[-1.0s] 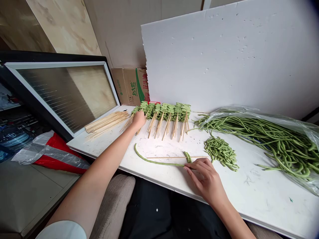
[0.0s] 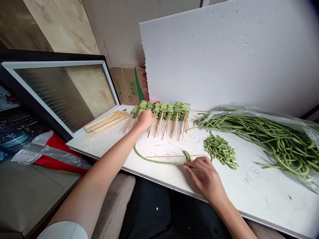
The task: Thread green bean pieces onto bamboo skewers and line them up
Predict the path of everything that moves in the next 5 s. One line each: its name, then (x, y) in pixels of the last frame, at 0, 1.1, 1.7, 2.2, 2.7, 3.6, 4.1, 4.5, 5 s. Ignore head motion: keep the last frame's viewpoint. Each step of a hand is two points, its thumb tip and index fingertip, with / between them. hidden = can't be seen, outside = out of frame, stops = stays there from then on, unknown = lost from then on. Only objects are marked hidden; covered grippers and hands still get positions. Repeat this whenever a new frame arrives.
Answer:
skewer full of green bean pieces: (154, 114) (152, 113) (153, 113) (148, 110) stops
right hand: (187, 167)/(184, 165) (188, 167)/(184, 165) (187, 167)/(184, 165) (188, 167)/(184, 165) (187, 168)/(184, 165) (188, 167)/(184, 166) (189, 167)/(184, 166) (185, 168)/(183, 167) (170, 102)/(171, 106)

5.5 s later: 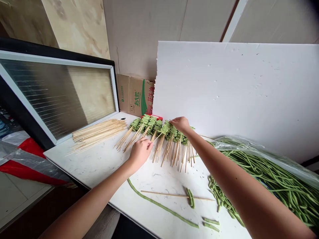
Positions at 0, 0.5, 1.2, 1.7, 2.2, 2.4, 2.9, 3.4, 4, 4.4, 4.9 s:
left hand: (152, 143)/(151, 148) (150, 141)/(149, 145) (150, 134)/(149, 139) (153, 136)/(152, 139) (153, 137)/(152, 140) (153, 137)/(152, 140) (153, 138)/(152, 141) (152, 138)/(152, 140) (156, 136)/(153, 138) (164, 138)/(162, 141) (165, 151)/(166, 151)
right hand: (170, 120)/(171, 122) (203, 134)/(204, 135) (229, 179)/(224, 175) (232, 187)/(227, 183) (232, 191)/(228, 185) (232, 191)/(227, 185) (204, 185)/(200, 171) (189, 190)/(184, 179) (190, 193)/(185, 182) (140, 208)/(130, 196) (164, 208)/(161, 183)

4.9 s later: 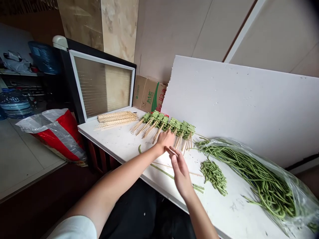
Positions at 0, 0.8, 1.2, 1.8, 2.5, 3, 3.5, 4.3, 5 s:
long green bean: (160, 170) (160, 170) (163, 188) (164, 190) (163, 182) (169, 187) (171, 195) (163, 181) (166, 190)
left hand: (171, 136)/(171, 138) (175, 178)/(174, 178) (183, 185)/(185, 185) (184, 182)/(182, 187) (179, 177)/(184, 174) (182, 183)/(184, 177) (183, 186)/(185, 190) (179, 177)/(185, 180) (180, 185)/(186, 173)
right hand: (171, 157)/(169, 149) (190, 187)/(189, 179) (186, 187)/(184, 185) (201, 184)/(197, 185) (197, 178)/(194, 178) (188, 187)/(185, 182) (187, 187)/(184, 188) (205, 181)/(205, 180) (185, 188)/(183, 183)

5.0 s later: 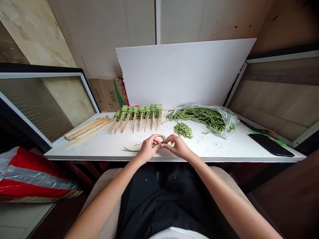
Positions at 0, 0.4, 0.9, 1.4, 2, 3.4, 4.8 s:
long green bean: (146, 147) (152, 145) (146, 146) (149, 145) (140, 144) (157, 144) (149, 141)
left hand: (162, 145)/(162, 136) (160, 144)/(162, 143) (165, 144)/(164, 151) (165, 143)/(164, 150) (155, 139)/(160, 138) (157, 142)/(163, 143) (157, 137)/(161, 139)
right hand: (162, 144)/(161, 142) (163, 145)/(162, 142) (163, 144)/(164, 145) (163, 143)/(165, 144) (173, 137)/(174, 138) (163, 141)/(161, 143) (171, 134)/(171, 134)

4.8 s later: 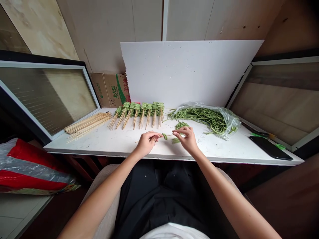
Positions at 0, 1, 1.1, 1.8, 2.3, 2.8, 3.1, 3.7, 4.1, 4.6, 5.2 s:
long green bean: (151, 138) (159, 142) (158, 142) (160, 144) (155, 142) (157, 141) (158, 146) (158, 148) (157, 142) (159, 141) (162, 139)
left hand: (159, 135)/(163, 137) (166, 143)/(163, 140) (165, 143)/(162, 142) (162, 145)/(164, 148) (163, 141)/(164, 142) (163, 143)/(163, 134) (165, 143)/(164, 141) (167, 147)/(165, 146) (165, 140)/(163, 144) (160, 134)/(156, 136) (161, 135)/(157, 136)
right hand: (173, 133)/(172, 132) (166, 140)/(164, 139) (167, 139)/(165, 139) (165, 141)/(161, 144) (173, 136)/(173, 136) (163, 144)/(161, 139) (166, 139)/(164, 139) (165, 141)/(162, 143) (166, 138)/(166, 140) (171, 138)/(171, 136) (167, 138)/(164, 138)

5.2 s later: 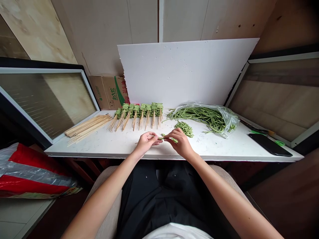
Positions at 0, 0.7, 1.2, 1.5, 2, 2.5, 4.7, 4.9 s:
skewer with two bean pieces: (158, 137) (158, 137) (158, 137) (158, 137) (158, 137) (158, 137) (149, 134) (150, 132)
left hand: (160, 135)/(156, 136) (163, 140)/(162, 137) (165, 142)/(163, 146) (159, 135)/(160, 138) (161, 138)/(160, 139) (161, 138)/(160, 139) (140, 136)/(141, 137) (139, 134)/(141, 136)
right hand: (165, 138)/(163, 138) (164, 139)/(161, 138) (164, 139)/(164, 141) (178, 128)/(177, 128) (190, 123)/(189, 123) unknown

